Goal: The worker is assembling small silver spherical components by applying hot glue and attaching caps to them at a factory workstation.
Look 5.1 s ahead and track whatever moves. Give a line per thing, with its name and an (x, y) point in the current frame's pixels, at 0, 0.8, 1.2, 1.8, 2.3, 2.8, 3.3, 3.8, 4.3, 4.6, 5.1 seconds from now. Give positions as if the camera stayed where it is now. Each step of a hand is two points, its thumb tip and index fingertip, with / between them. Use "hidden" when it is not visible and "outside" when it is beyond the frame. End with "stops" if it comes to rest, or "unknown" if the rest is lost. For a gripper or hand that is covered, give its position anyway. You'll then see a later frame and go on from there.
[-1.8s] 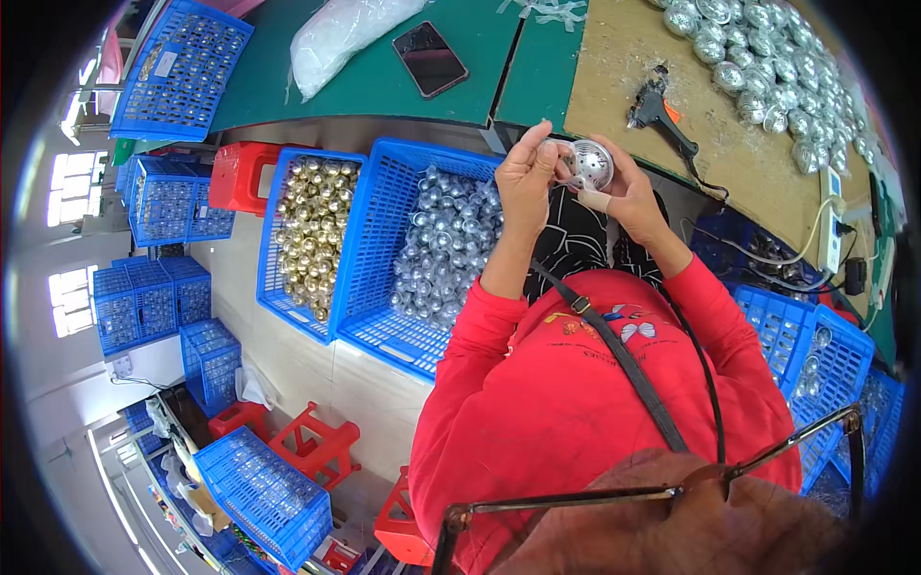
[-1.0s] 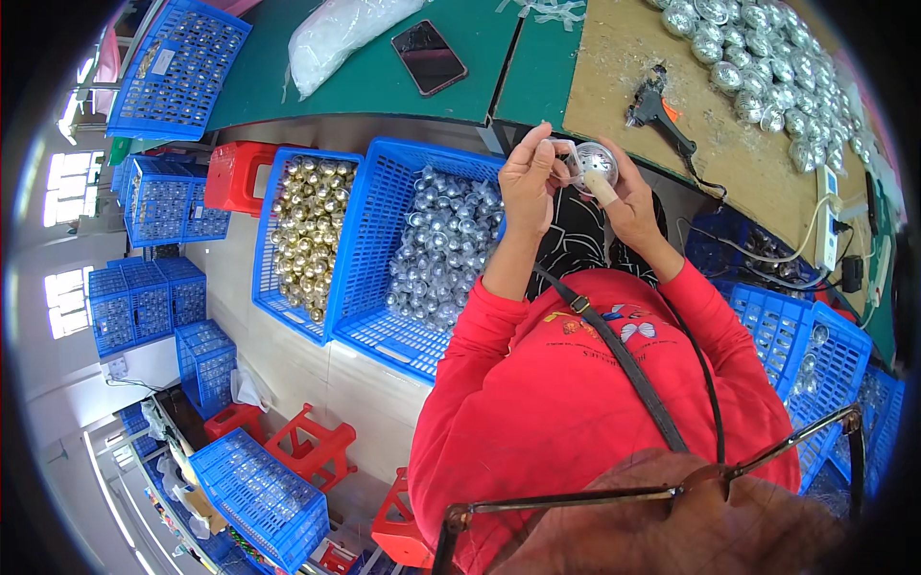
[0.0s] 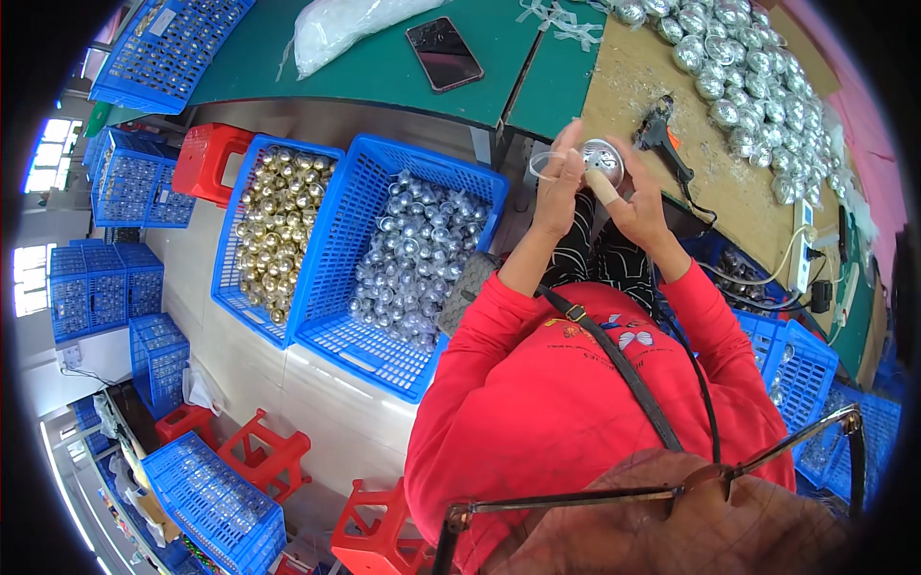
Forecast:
silver ball ornament: (600, 164) (579, 180) (582, 181) (591, 171) (588, 174) (588, 177) (588, 180) (588, 180) (594, 180) stops
black hot glue gun: (659, 135) (655, 129) (656, 131) (675, 200) (651, 205) (652, 206) (660, 210) (661, 212) (661, 221) (659, 222) (689, 207)
left hand: (571, 153)/(574, 125) (560, 155)/(578, 149) (565, 152)/(584, 152) (578, 142)/(590, 143) (577, 145)/(590, 146) unknown
right hand: (595, 179)/(606, 140) (654, 151)/(658, 131) (659, 149)/(670, 128) (661, 216)/(659, 203) (637, 222)/(640, 215) (637, 224)/(638, 215) (643, 228)/(640, 212) (643, 231)/(640, 211) (644, 241)/(644, 226) (642, 238)/(645, 228) (673, 217)/(676, 205)

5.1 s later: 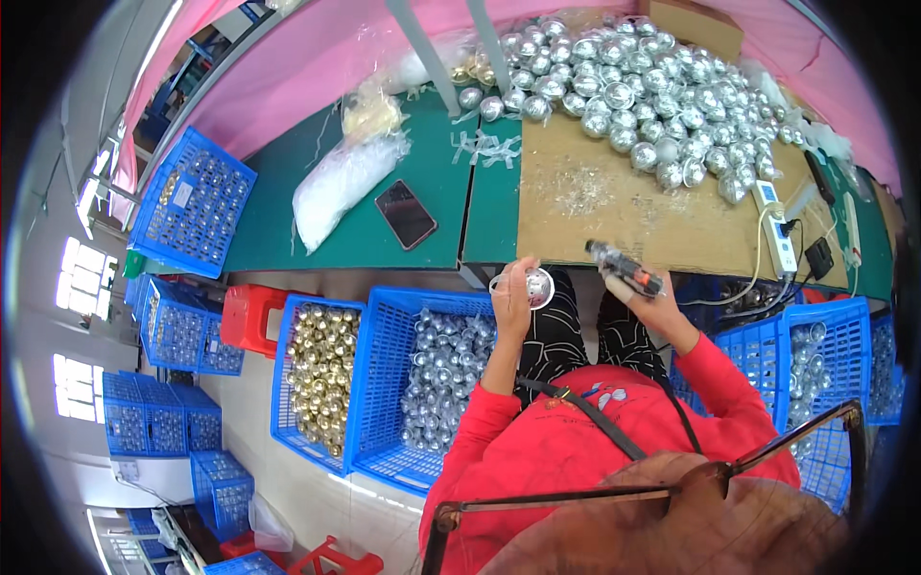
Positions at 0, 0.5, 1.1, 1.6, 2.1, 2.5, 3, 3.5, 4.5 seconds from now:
silver ball ornament: (535, 287) (515, 292) (478, 300) (477, 294) (491, 280) (497, 258) (519, 227) (510, 227) (505, 231)
black hot glue gun: (623, 267) (607, 193) (599, 202) stops
sheer white ribbon bow: hidden hidden hidden hidden (527, 146) (522, 163) (518, 186) (509, 185) (499, 200)
sheer white ribbon bow: (498, 152) (498, 152) (498, 152) (506, 141) (520, 145) (517, 159) (526, 175) (536, 166) (530, 162)
left hand: (519, 270)/(534, 262) (495, 277)/(512, 266) (456, 288)/(474, 279) (453, 283)/(472, 273) (465, 265)/(486, 256) (473, 239)/(491, 229) (509, 201)/(518, 194) (494, 203)/(511, 202) (492, 205)/(506, 210)
right hand: (610, 283)/(612, 271) (617, 203)/(625, 182) (512, 139)/(510, 130) (521, 133)/(522, 134) (539, 140)/(536, 140) (534, 159)/(532, 162) (531, 176)/(531, 179) (553, 168)/(547, 159) (556, 151)/(549, 152)

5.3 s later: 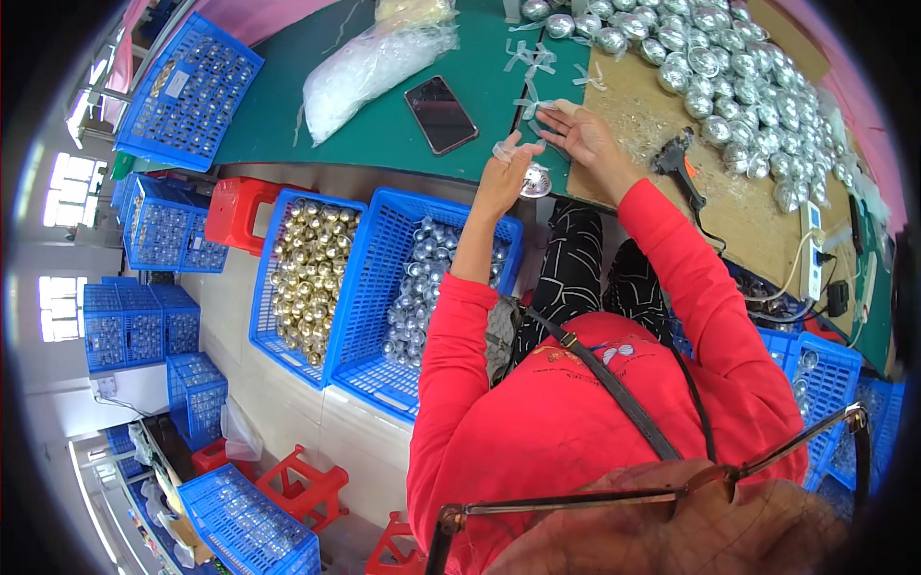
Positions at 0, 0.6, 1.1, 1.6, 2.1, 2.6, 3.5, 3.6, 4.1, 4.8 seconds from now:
silver ball ornament: (534, 180) (535, 191) (546, 209) (558, 222) (563, 226) (569, 226) (568, 242) (568, 242) (566, 243) (572, 247)
sheer white ribbon bow: (538, 132) (531, 146) (558, 161) (566, 175) (578, 178) (582, 226) (569, 230) stops
sheer white ribbon bow: (532, 105) (533, 127) (545, 139) stops
left hand: (526, 148)/(539, 149) (539, 162)/(518, 127) (526, 172)/(547, 165) (537, 185)/(563, 181) (542, 192)/(562, 181) (557, 193)/(578, 191) (561, 209)/(581, 204) (561, 211)/(581, 204) (553, 220)/(576, 206) (565, 249)/(561, 189)
right hand: (562, 101)/(552, 103) (562, 118)/(553, 121) (590, 148)/(580, 138) (580, 180)/(573, 170) (592, 179)/(587, 177) (598, 234)/(596, 233) (581, 230)/(579, 226) (580, 231)/(579, 227) (578, 235)/(578, 230) (581, 232)/(579, 210)

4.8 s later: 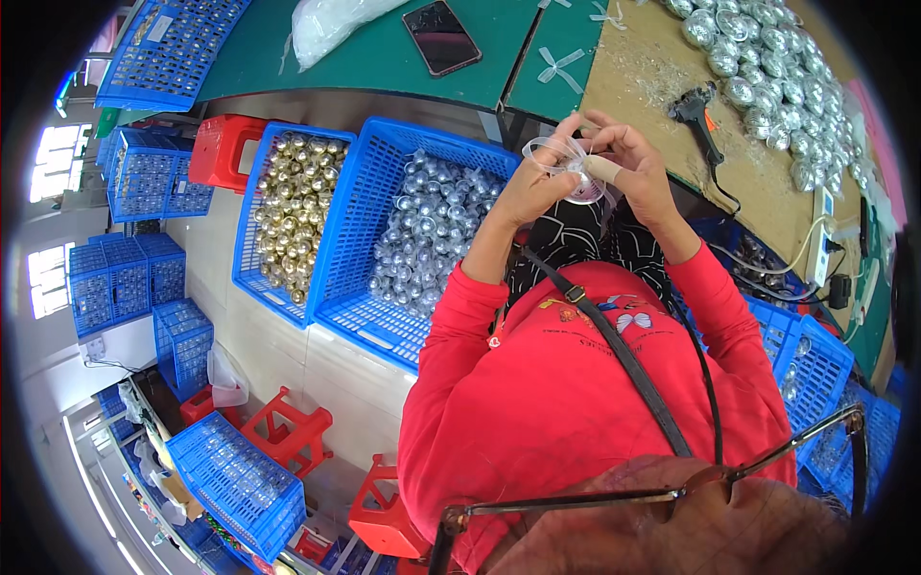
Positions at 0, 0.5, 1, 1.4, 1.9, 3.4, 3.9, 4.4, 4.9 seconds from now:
silver ball ornament: (583, 180) (585, 184) (573, 180) (575, 175) (579, 173) (439, 247) hidden hidden hidden
silver ball ornament with bow: hidden hidden hidden hidden hidden hidden outside (666, 7) (630, 80)
silver ball ornament: outside outside outside outside outside outside outside (633, 0) (622, 3)
left hand: (576, 181)/(575, 118) (580, 189)/(566, 114) (548, 173)/(557, 116) (581, 178)/(557, 115) (574, 173)/(546, 115) (432, 241)/(433, 246) (453, 228)/(446, 226) (468, 169)/(460, 156) (588, 95)/(561, 55)
right hand: (595, 163)/(594, 140) (605, 147)/(595, 126) (574, 208)/(577, 155) (574, 200)/(584, 150) (574, 199)/(587, 149) (646, 14)/outside outside (682, 3)/outside (658, 70)/(626, 67)

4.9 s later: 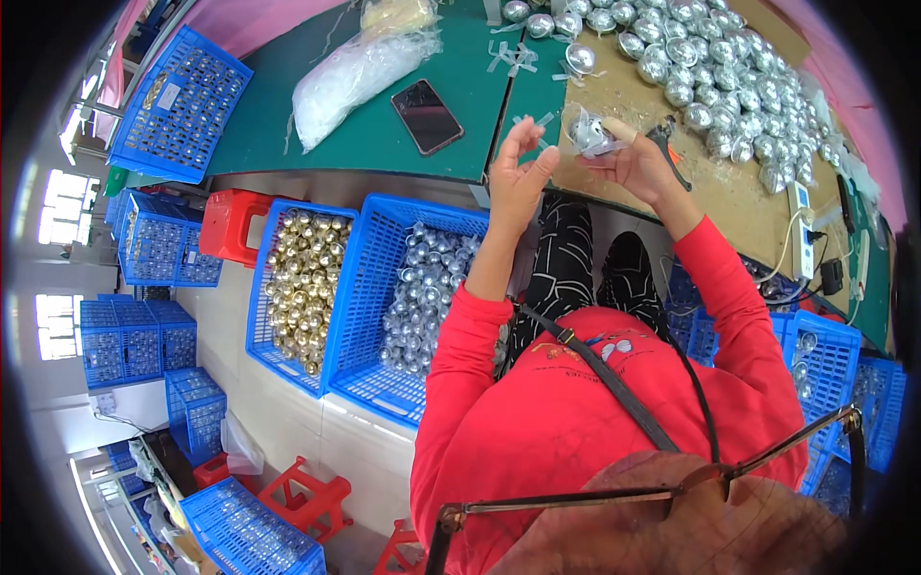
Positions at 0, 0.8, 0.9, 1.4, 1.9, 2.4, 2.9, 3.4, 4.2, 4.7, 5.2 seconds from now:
silver ball ornament with bow: (593, 135) (578, 187) (576, 189) (576, 198) (571, 203) (505, 234) (429, 297) hidden hidden hidden hidden
silver ball ornament: (630, 46) (630, 46) (630, 46) (630, 46) (630, 46) (630, 46) (654, 56) (640, 48) (591, 154) (574, 188) (575, 205)
left hand: (555, 158)/(530, 124) (580, 202)/(548, 149) (579, 204)/(545, 151) (575, 210)/(543, 154) (562, 212)/(541, 160) (511, 244)/(487, 208) (441, 298)/(420, 304) (450, 292)/(433, 286) (587, 190)/(545, 141) (551, 183)/(543, 157) (547, 192)/(545, 169)
right hand: (615, 120)/(589, 123) (606, 166)/(571, 181) (605, 170)/(571, 182) (604, 181)/(578, 181) (596, 187)/(575, 183) (609, 194)/(601, 185) (653, 89)/(639, 72) (652, 62)/(651, 52) (601, 153)/(593, 130) (590, 175)/(575, 160) (584, 203)/(571, 175)

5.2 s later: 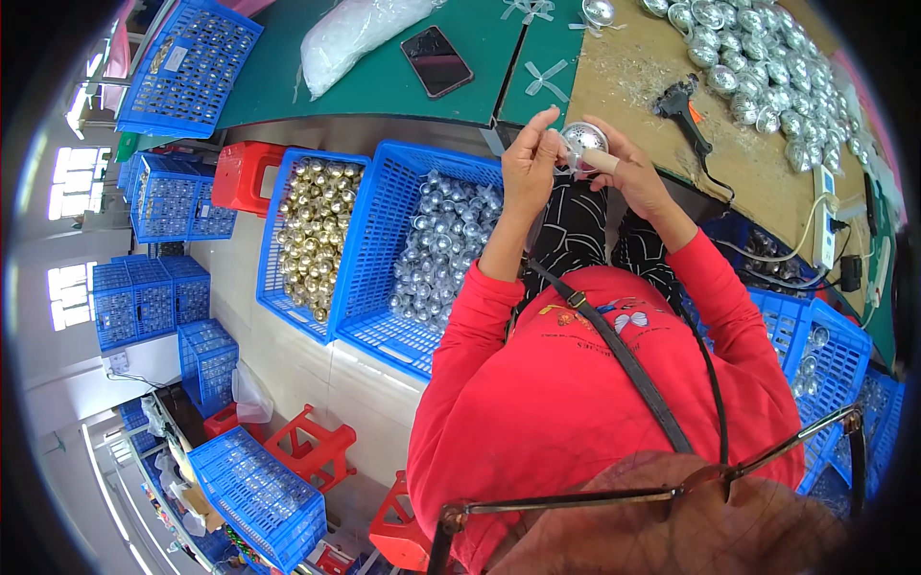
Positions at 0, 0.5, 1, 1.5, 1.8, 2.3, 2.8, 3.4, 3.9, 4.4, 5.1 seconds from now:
black hot glue gun: (679, 111) (679, 111) (679, 111) (679, 111) (679, 111) (679, 111) (679, 111) (679, 111) (683, 104) (701, 104) (636, 194)
silver ball ornament: (583, 148) (576, 162) (570, 169) (569, 182) (574, 180) (536, 180) (536, 189) (531, 194) (514, 191) (529, 180) (567, 153)
left hand: (554, 134)/(554, 112) (552, 139)/(552, 117) (549, 138)/(551, 121) (545, 137)/(550, 123) (522, 149)/(542, 145) (583, 208)/(565, 157) (565, 169)/(588, 163) (553, 168)/(580, 171) (545, 166)/(562, 160) (543, 153)/(560, 149) (551, 135)/(566, 133)
right hand: (594, 148)/(583, 121) (589, 164)/(578, 137) (580, 183)/(574, 144) (577, 195)/(577, 156) (590, 189)/(587, 167) (581, 186)/(577, 171) (575, 195)/(575, 181) (574, 199)/(576, 164) (688, 124)/(705, 103) (698, 123)/(698, 118) (621, 211)/(620, 200)

